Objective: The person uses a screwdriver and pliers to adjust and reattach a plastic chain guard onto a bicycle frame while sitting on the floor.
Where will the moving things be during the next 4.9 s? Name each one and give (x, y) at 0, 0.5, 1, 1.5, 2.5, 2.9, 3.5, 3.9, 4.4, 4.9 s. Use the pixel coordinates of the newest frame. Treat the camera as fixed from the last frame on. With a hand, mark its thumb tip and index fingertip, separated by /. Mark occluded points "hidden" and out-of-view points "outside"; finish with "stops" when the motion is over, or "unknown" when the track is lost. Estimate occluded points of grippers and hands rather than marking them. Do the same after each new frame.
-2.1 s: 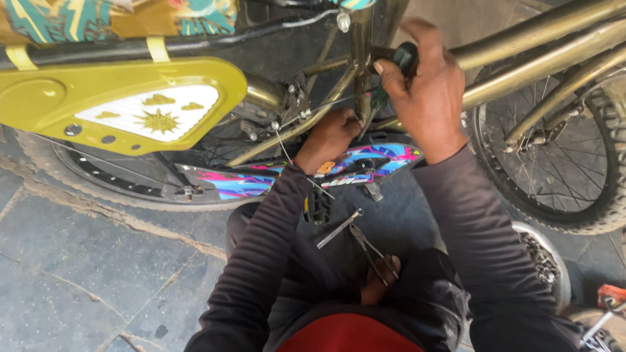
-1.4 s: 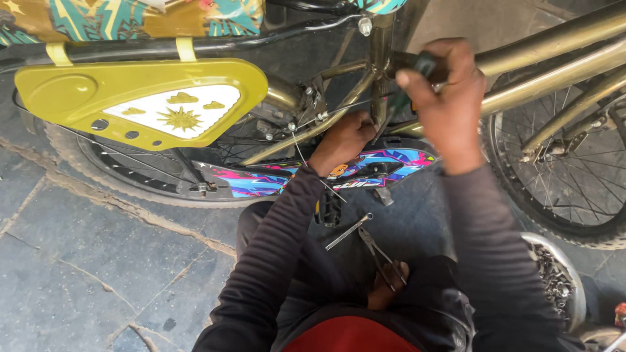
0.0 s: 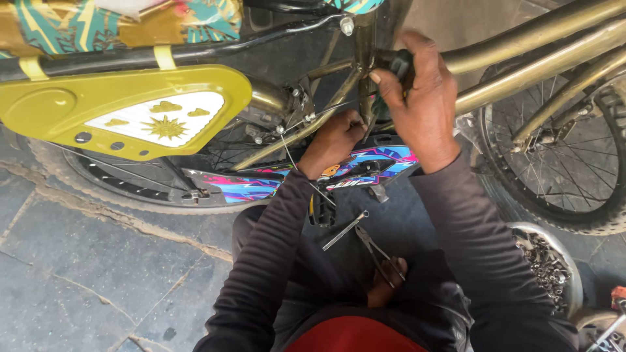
green-handled screwdriver: (386, 86) (382, 88) (381, 95) (382, 93) (395, 88) (396, 88) (393, 91) (404, 86) (395, 82) (405, 229)
left hand: (363, 125)/(361, 125) (365, 124)/(363, 125) (362, 126)/(362, 124) (363, 125)/(362, 123) (363, 128)/(362, 128) (363, 129)/(363, 129) (362, 133)/(362, 132) (363, 132)/(362, 132) (360, 131)/(361, 130) (361, 147)/(361, 128)
right hand: (380, 72)/(403, 36) (381, 77)/(394, 49) (380, 91)/(384, 49) (391, 72)/(407, 47) (387, 66)/(413, 43) (376, 71)/(399, 43) (379, 85)/(394, 49) (385, 73)/(412, 42) (378, 80)/(402, 55) (438, 212)/(443, 216)

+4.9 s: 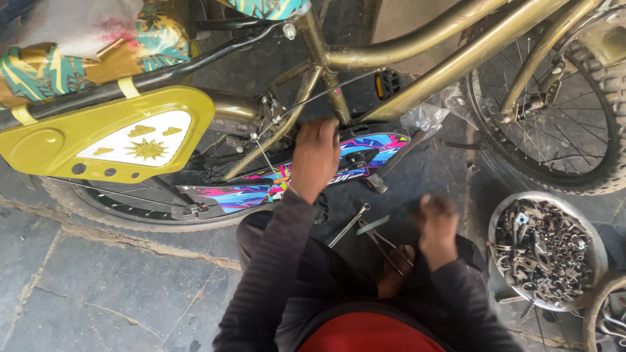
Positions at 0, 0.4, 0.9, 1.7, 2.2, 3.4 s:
gold children's bicycle: (337, 101) (337, 101) (351, 106) (350, 111) (338, 107) (340, 93)
green-handled screwdriver: (393, 216) (380, 237) (379, 227) (377, 210) stops
left hand: (336, 141)/(333, 123) (307, 241)/(305, 221) (137, 74)/(100, 72) (179, 77)/(148, 42) (132, 48)/(119, 41) (149, 27)/(113, 19)
right hand: (426, 196)/(432, 199) (393, 215)/(411, 202) (325, 200)/(330, 190) (390, 202)/(399, 192) (401, 189)/(415, 178) (405, 181)/(409, 175)

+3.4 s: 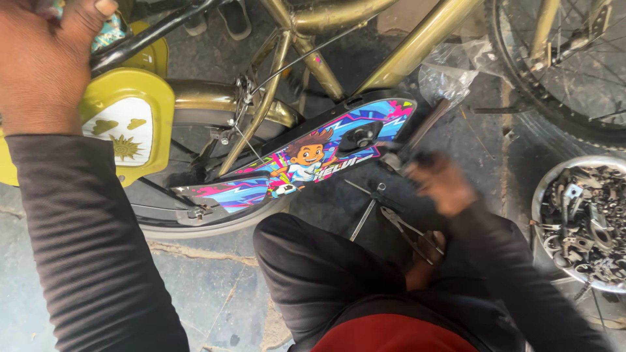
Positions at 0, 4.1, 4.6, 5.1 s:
gold children's bicycle: (323, 78) (319, 96) (306, 107) (295, 107)
right hand: (410, 166)/(415, 158) (377, 143)/(375, 127) (365, 162)/(364, 144) (362, 159)/(363, 145)

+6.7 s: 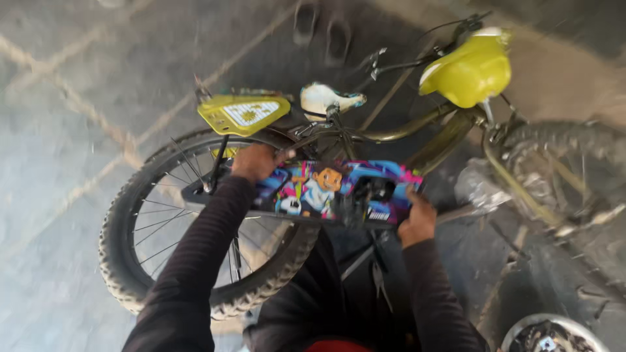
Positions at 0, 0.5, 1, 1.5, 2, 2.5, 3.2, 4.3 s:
gold children's bicycle: (352, 161) (362, 151) (373, 149) (358, 180) (355, 181) (355, 172) (367, 167) (373, 165)
left hand: (295, 150)/(274, 153) (291, 151)/(275, 154) (313, 153)/(308, 145) (372, 234)/(378, 192) (355, 234)/(358, 196) (358, 224)/(361, 192) (362, 225)/(373, 190) (362, 221)/(373, 193)
right hand: (413, 184)/(414, 181) (439, 186)/(424, 179) (432, 215)/(406, 211) (404, 224)/(395, 228) (418, 218)/(407, 220) (399, 216)/(386, 220) (367, 197)/(359, 184) (375, 187)/(360, 182)

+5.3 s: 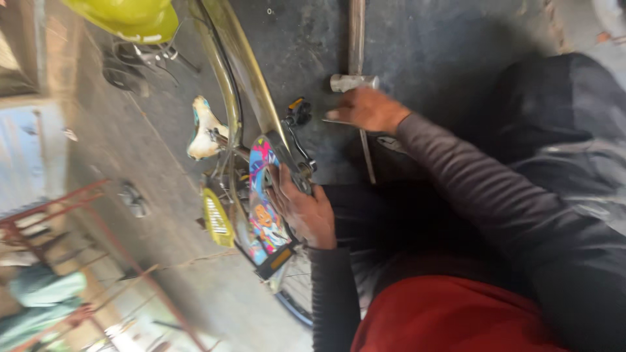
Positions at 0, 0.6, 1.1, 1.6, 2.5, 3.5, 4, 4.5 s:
gold children's bicycle: (249, 154) (273, 154) (262, 151) (260, 152) (253, 155) (257, 146) (259, 150) (263, 159)
metal pliers: (393, 145) (422, 170) (378, 202) (361, 196) (342, 150) (288, 116) (295, 125) (386, 79)
left hand: (313, 182)/(281, 165) (333, 172)/(293, 158) (322, 182)/(281, 175) (320, 181)/(278, 175) (314, 185)/(273, 178) (325, 183)/(282, 174) (327, 186)/(285, 177) (328, 189)/(295, 172)
right hand: (334, 121)/(348, 121) (422, 173)/(430, 154) (386, 218)/(360, 191) (366, 203)/(354, 196) (394, 155)/(375, 147) (344, 110)/(324, 93) (373, 110)/(343, 97) (456, 89)/(448, 72)

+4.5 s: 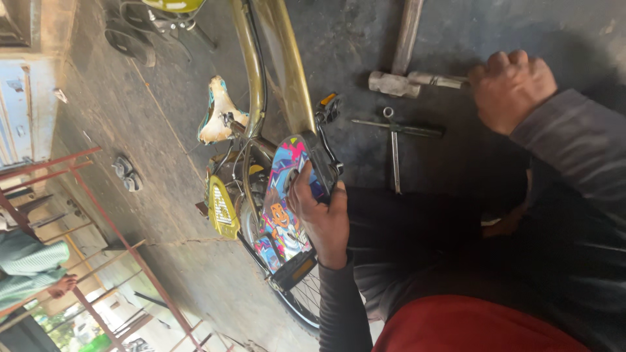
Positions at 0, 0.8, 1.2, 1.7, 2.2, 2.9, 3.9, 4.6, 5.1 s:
gold children's bicycle: (274, 145) (286, 160) (287, 159) (289, 157) (273, 166) stops
green-handled screwdriver: (401, 128) (421, 171) (418, 169) (418, 166) (416, 172) (438, 155) (404, 143) (389, 121) (399, 128)
metal pliers: (450, 82) (437, 91) (437, 91) (437, 91) (437, 91) (437, 91) (437, 91) (437, 91) (441, 75)
left hand: (340, 186)/(307, 163) (366, 181)/(309, 152) (368, 179)/(310, 151) (369, 176)/(314, 150) (278, 211)/(256, 165) (365, 133)/(369, 126) (399, 159)/(408, 148) (376, 140)/(395, 141) (382, 148)/(397, 149)
right hand: (482, 98)/(476, 78) (453, 190)/(444, 157) (450, 188)/(441, 153) (445, 183)/(431, 147) (430, 192)/(406, 169) (476, 170)/(448, 139) (402, 162)/(400, 132) (466, 111)/(481, 100) (481, 85)/(489, 48)

